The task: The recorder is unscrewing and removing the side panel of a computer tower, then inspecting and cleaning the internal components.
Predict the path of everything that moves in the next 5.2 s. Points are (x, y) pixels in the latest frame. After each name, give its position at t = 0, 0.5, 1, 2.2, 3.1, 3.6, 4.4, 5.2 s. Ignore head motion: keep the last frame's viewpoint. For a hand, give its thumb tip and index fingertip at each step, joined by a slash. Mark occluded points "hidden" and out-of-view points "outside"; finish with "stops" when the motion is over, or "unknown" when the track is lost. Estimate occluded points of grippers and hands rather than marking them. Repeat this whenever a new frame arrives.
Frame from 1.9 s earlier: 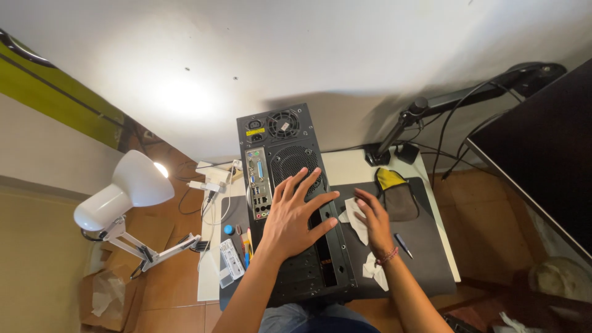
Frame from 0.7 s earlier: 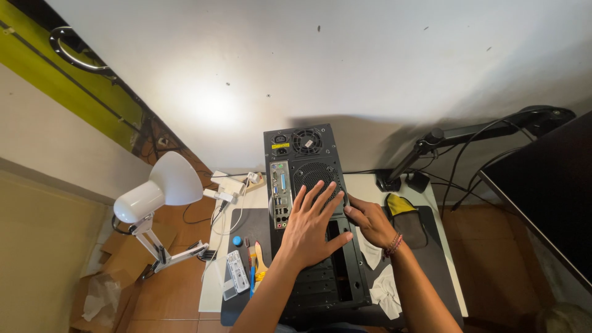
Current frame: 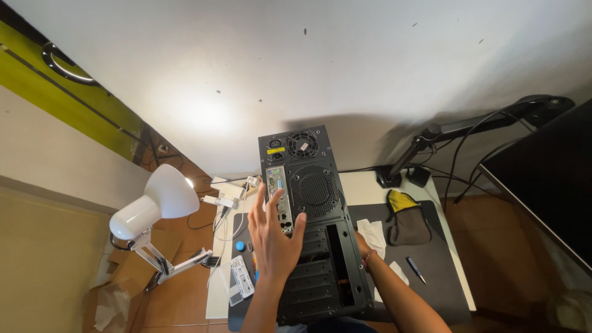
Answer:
black computer tower: (313, 227) (310, 224) (291, 233) (323, 241) (327, 234) (327, 233) (322, 238) (318, 238)
black side panel: hidden hidden (329, 220) (363, 238) (365, 224) (367, 231) (365, 243) (353, 237)
left hand: (301, 214)/(283, 193) (278, 206)/(264, 185) (260, 212)/(249, 194) (298, 217)/(286, 205) (311, 238)/(277, 209) (310, 238)/(276, 208) (308, 239)/(276, 211) (299, 243)/(268, 217)
right hand: (341, 228)/(334, 235) (338, 224)/(331, 226) (340, 220)/(336, 230) (380, 229)/(372, 239) (334, 212)/(354, 172) (330, 217)/(348, 178) (330, 221)/(348, 179) (318, 240)/(321, 230)

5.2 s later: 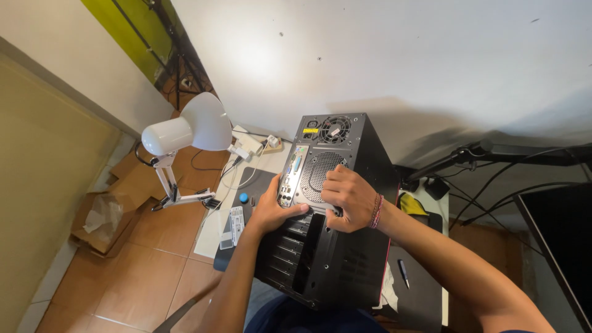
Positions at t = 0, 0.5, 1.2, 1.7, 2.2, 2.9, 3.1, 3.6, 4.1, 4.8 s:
black computer tower: (328, 211) (327, 210) (328, 209) (328, 205) (323, 204) (326, 203) (331, 203) (345, 204) (356, 211) (363, 211)
black side panel: (368, 222) (366, 227) (367, 217) (363, 216) (358, 214) (382, 210) (394, 212) (407, 220) (413, 219) (461, 244)
left hand: (307, 209)/(283, 173) (315, 233)/(282, 169) (318, 242)/(284, 169) (320, 239)/(285, 170) (321, 237)/(286, 169) (315, 235)/(286, 167) (319, 236)/(289, 167) (337, 235)/(304, 166) (353, 242)/(319, 172) (368, 259)/(350, 183)
right hand: (331, 213)/(338, 204) (332, 211)/(338, 202) (334, 209)/(340, 202) (327, 204)/(335, 199) (318, 208)/(328, 199) (350, 202)/(371, 192) (367, 205)/(393, 199) (381, 214)/(405, 212) (410, 220)/(418, 195) (493, 234)/(495, 204)

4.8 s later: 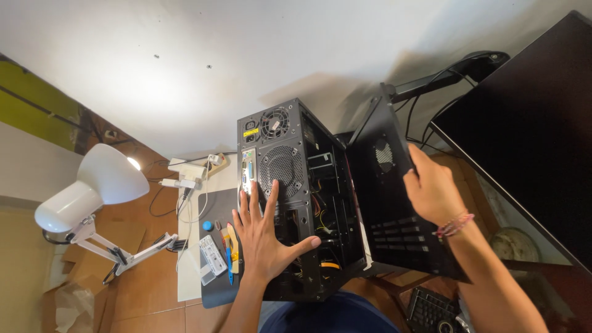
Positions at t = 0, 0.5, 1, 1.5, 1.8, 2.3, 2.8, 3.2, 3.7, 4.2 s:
black computer tower: (298, 203) (295, 200) (293, 196) (297, 188) (295, 185) (291, 188) (289, 188) (294, 200) (291, 205) (300, 201)
black side panel: (396, 190) (391, 150) (362, 121) (302, 114) (295, 121) (290, 119) (286, 109) stops
left hand: (321, 245)/(275, 184) (319, 239)/(273, 181) (300, 225)/(254, 180) (286, 221)/(246, 181) (276, 217)/(241, 182) (272, 217)/(239, 183) (270, 219)/(237, 187) (270, 218)/(221, 181) (294, 224)/(241, 190) (307, 225)/(270, 195)
right hand: (410, 171)/(402, 144) (412, 141)/(404, 114) (378, 100)/(359, 81) (325, 89)/(307, 82) (304, 95)/(292, 89) (294, 94)/(286, 92) (322, 121)/(316, 105) (360, 196)/(369, 189) (355, 209)/(362, 204) (350, 217)/(363, 208)

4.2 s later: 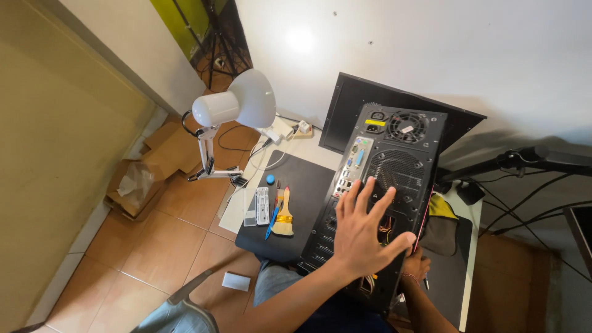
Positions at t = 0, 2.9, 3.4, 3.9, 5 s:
wooden paintbrush: (284, 216) (293, 182) (289, 177) (269, 179) (274, 185)
light blue pry tool: (272, 223) (275, 221) (269, 217) (242, 217) (239, 205)
labelled clear plastic pack: (261, 206) (261, 206) (261, 206) (257, 186) (258, 183)
left hand: (412, 238)/(391, 190) (295, 192)/(286, 192) (292, 187)/(282, 184) (269, 190)/(260, 182) (274, 191)/(263, 172)

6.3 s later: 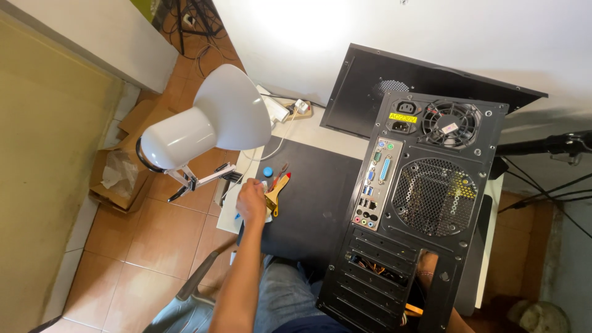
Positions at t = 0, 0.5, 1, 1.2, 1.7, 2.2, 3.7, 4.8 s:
black computer tower: hidden hidden (376, 211) (365, 214) (383, 210) (371, 203) (359, 197) (389, 210)
crumpled white tissue: hidden hidden hidden hidden (457, 283) (443, 261) (481, 211) (481, 211)
small blue screwdriver: hidden hidden (440, 254) (440, 254) (440, 254) (440, 254) (440, 254) (433, 232)
left hand: (262, 185)/(258, 184) (257, 180)/(256, 177) (301, 194)/(297, 188) (347, 202)/(343, 177) (362, 196)/(334, 166) (324, 190)/(311, 166) (299, 196)/(288, 166) (329, 188)/(316, 167)

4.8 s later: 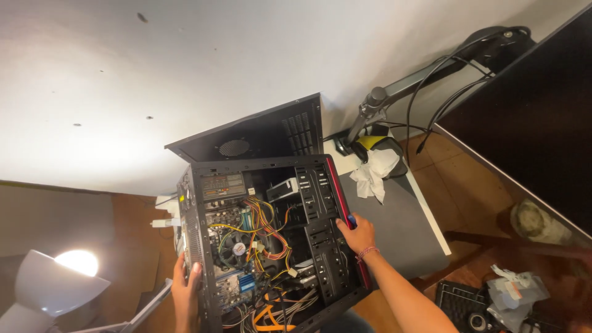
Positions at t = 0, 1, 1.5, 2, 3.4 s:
black computer tower: (273, 242) (312, 244) (311, 244) (303, 246) (296, 260)
small blue screwdriver: (352, 222) (386, 217) (383, 212) (374, 215) (364, 215)
left hand: (197, 265)/(187, 252) (238, 266)/(237, 256) (239, 266)/(243, 257) (235, 266)/(241, 261) (223, 287)/(220, 282)
right hand: (337, 220)/(351, 226) (367, 218)/(385, 221) (363, 216)/(382, 217) (354, 217)/(372, 218) (348, 226)/(364, 209)

